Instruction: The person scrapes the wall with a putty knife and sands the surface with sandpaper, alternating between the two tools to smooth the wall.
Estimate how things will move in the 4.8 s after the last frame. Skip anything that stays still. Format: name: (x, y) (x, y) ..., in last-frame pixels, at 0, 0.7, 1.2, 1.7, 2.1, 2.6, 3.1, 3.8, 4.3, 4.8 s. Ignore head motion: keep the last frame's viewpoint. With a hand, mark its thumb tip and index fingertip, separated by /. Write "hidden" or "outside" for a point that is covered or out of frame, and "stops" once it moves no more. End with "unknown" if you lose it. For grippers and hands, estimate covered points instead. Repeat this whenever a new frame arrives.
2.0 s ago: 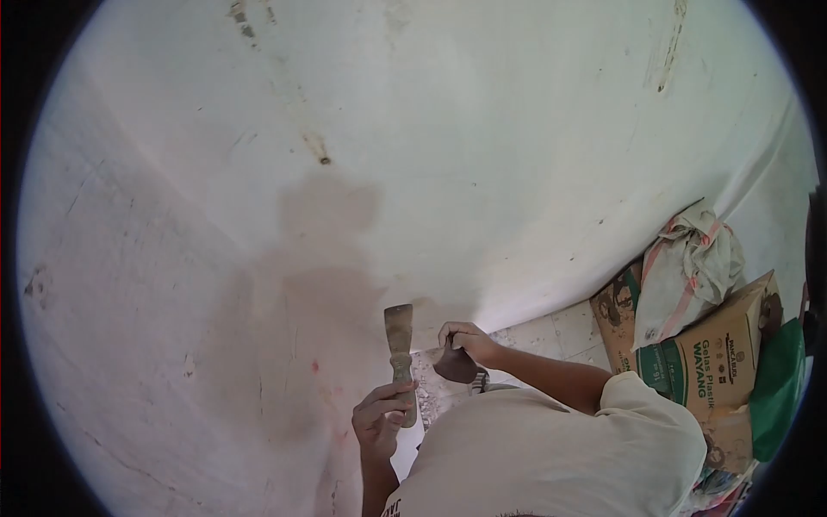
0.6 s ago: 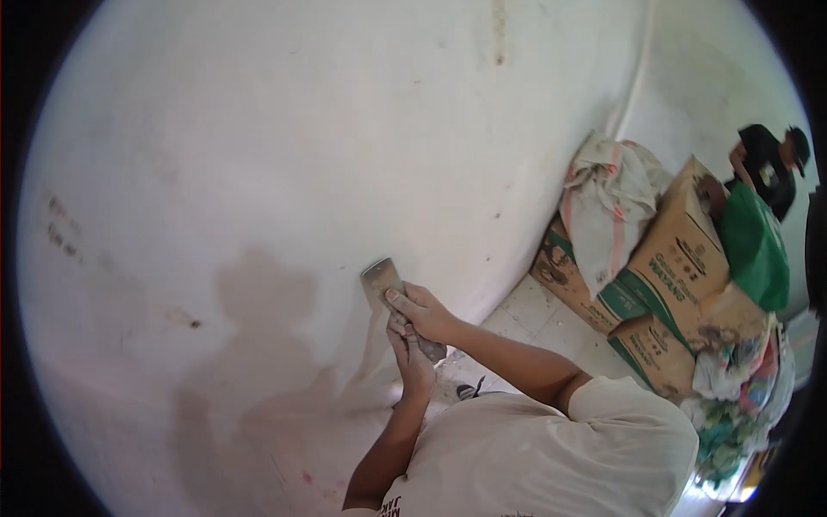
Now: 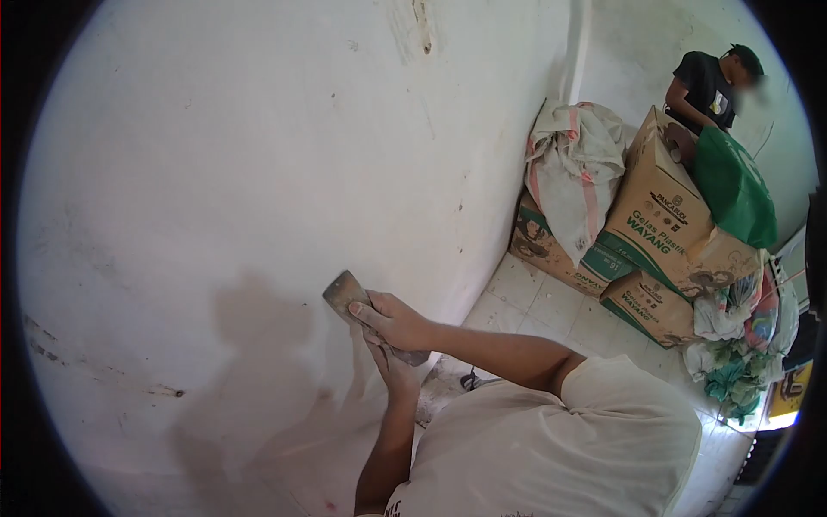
folded brown sandpaper: (412, 354) (395, 361) (398, 367) (405, 366) (409, 363) (400, 358) (414, 361) stops
left hand: (380, 336)/(374, 319) (375, 336)/(374, 322) (382, 339)/(377, 325) (386, 339)/(382, 327) (388, 337)/(384, 325) (378, 329)/(374, 314) (391, 334)/(386, 318) (390, 331)/(381, 314) (388, 332)/(386, 318) (393, 332)/(391, 319)

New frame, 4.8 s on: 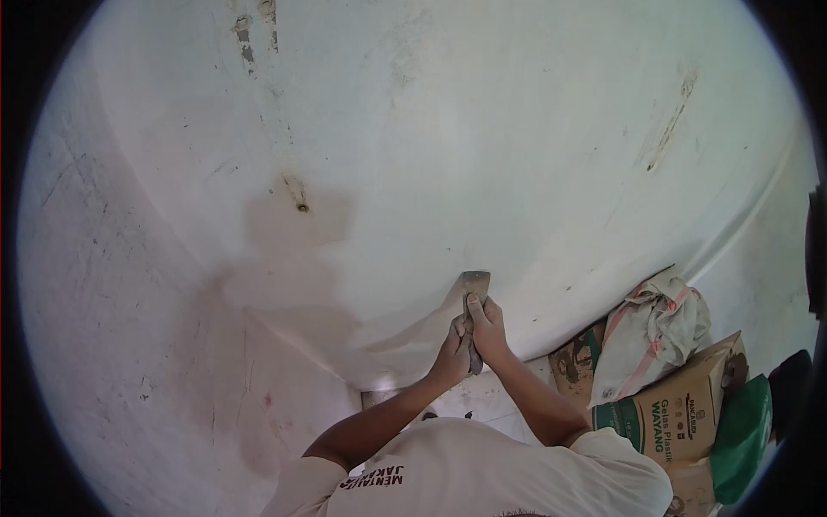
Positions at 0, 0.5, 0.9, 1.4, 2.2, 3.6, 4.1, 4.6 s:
putty knife with gray-green handle: (473, 301) (469, 310) (469, 311) (474, 302) (477, 283) stops
folded brown sandpaper: (476, 363) (472, 367) (472, 363) (477, 357) (477, 345) (483, 341) stops
left hand: (468, 329)/(472, 319) (465, 336)/(467, 326) (465, 335)/(465, 324) (469, 326)/(474, 313) (471, 309)/(478, 298) (474, 312)/(463, 289) stops
right hand: (472, 294)/(465, 307) (470, 303)/(465, 318) (470, 304)/(463, 317) (474, 295)/(466, 303) (477, 275)/(469, 288) (477, 276)/(468, 282) (478, 273)/(472, 283) (479, 266)/(472, 280)

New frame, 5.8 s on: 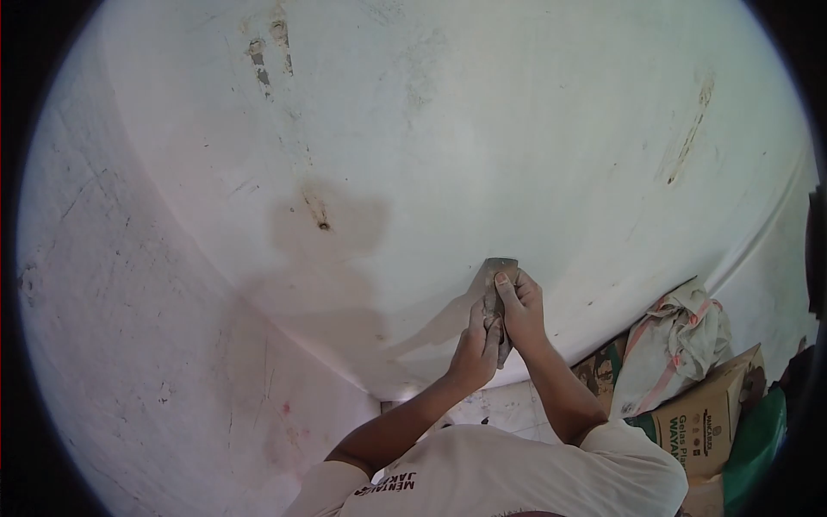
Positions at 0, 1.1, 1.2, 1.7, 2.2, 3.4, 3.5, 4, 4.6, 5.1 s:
putty knife with gray-green handle: (495, 292) (496, 308) (499, 289) (499, 293) (500, 296) (469, 350) (454, 369) (409, 393) (331, 406) (339, 427)
folded brown sandpaper: (504, 349) (505, 358) (509, 344) (510, 346) (511, 347) (487, 381) (478, 392) (433, 374) (348, 400) (353, 403)
left hand: (493, 323)/(492, 300) (496, 331)/(490, 311) (498, 315)/(490, 293) (499, 317)/(495, 298) (502, 318)/(501, 302) (467, 351)/(471, 345) (451, 369)/(459, 372) (412, 400)/(424, 398) (320, 395)/(340, 386) (327, 411)/(355, 407)
right hand: (500, 275)/(493, 285) (501, 292)/(495, 301) (507, 273)/(499, 282) (506, 274)/(497, 285) (507, 275)/(499, 286) (479, 325)/(475, 335) (469, 341)/(473, 359) (419, 342)/(425, 355) (382, 425)/(353, 423) (356, 452)/(332, 437)

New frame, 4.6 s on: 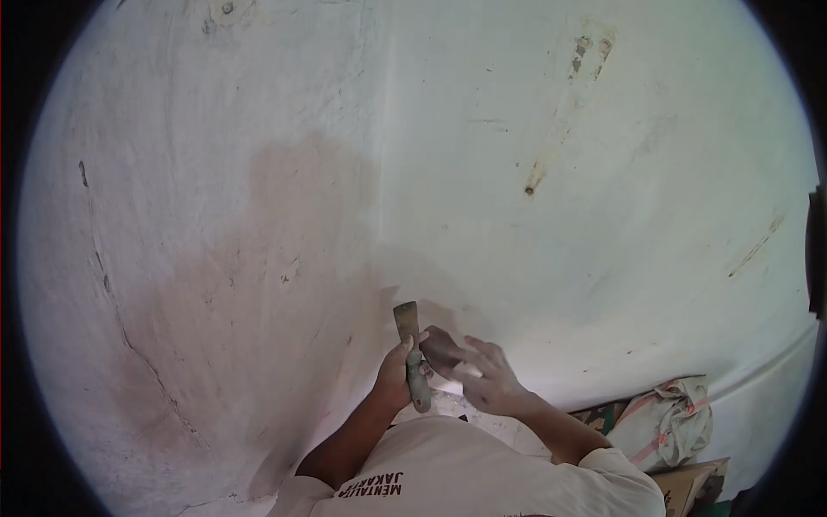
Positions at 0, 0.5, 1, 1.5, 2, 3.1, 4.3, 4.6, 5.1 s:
putty knife with gray-green handle: (412, 353) (417, 375) (554, 281) (526, 270) (528, 267) (522, 258) (528, 258) stops
folded brown sandpaper: (441, 352) (437, 356) (434, 361) (398, 361) (397, 361) (397, 357) (403, 326) stops
left hand: (408, 338)/(429, 336) (403, 356)/(432, 361) (396, 346)/(415, 350) (371, 336)/(387, 353) (367, 334)/(385, 354) (373, 337)/(386, 352) (390, 355)/(388, 325) stops
right hand: (466, 384)/(448, 373) (429, 403)/(418, 381) (540, 298)/(550, 280) (516, 299)/(514, 269) (532, 310)/(524, 269) (531, 301)/(522, 263) (545, 298)/(527, 263) (541, 290)/(523, 256) (544, 282)/(527, 261)

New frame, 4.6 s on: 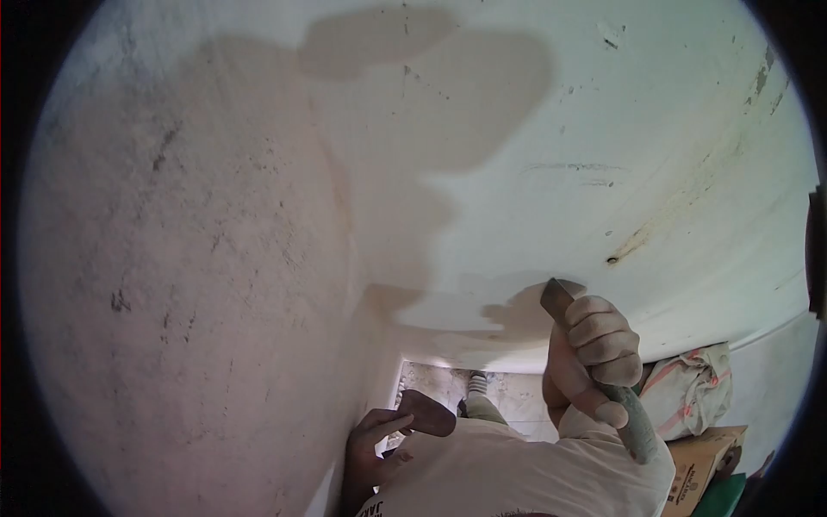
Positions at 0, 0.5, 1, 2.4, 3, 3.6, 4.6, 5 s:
putty knife with gray-green handle: (601, 362) (604, 368) (606, 367) (616, 367) (621, 372) (621, 370) (627, 374) (637, 382)
folded brown sandpaper: (428, 414) (429, 413) (430, 414) (435, 450) (420, 499) stops
left hand: (420, 456)/(412, 417) (419, 450)/(413, 416) (422, 446)/(414, 416) (405, 470)/(407, 447) outside/(394, 497) outside/(395, 498) outside/(395, 498) outside/(394, 499)
right hand: (619, 433)/(596, 370) (625, 427)/(601, 374) (631, 428)/(604, 371) (620, 421)/(599, 370) (630, 423)/(603, 370) (634, 416)/(610, 368) (635, 413)/(611, 369) (644, 415)/(618, 369)

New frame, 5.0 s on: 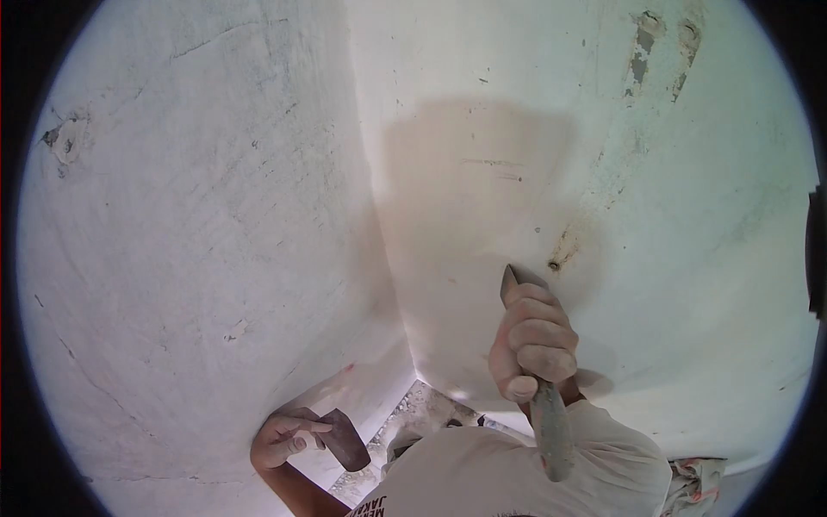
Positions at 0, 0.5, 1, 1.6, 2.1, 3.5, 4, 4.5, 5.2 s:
putty knife with gray-green handle: (539, 364) (567, 369) (528, 370) (415, 426) (431, 472) (671, 445) (695, 435) (694, 435) (669, 435)
folded brown sandpaper: (344, 439) (328, 430) (332, 433) (328, 450) (391, 488) (432, 372) (520, 290) (501, 273) (488, 309)
left hand: (303, 446)/(326, 428) (301, 448)/(326, 429) (302, 446)/(326, 423) (321, 446)/(322, 416) (377, 488)/(368, 464) (442, 364)/(423, 329) (515, 290)/(497, 253) (505, 271)/(468, 231) (495, 315)/(474, 284)
right hand: (529, 390)/(532, 355) (565, 385)/(556, 357) (496, 372)/(509, 337) (399, 443)/(399, 437) (412, 488)/(416, 486) (665, 444)/(665, 435) (692, 445)/(687, 427) (683, 454)/(671, 439) (662, 456)/(650, 444)

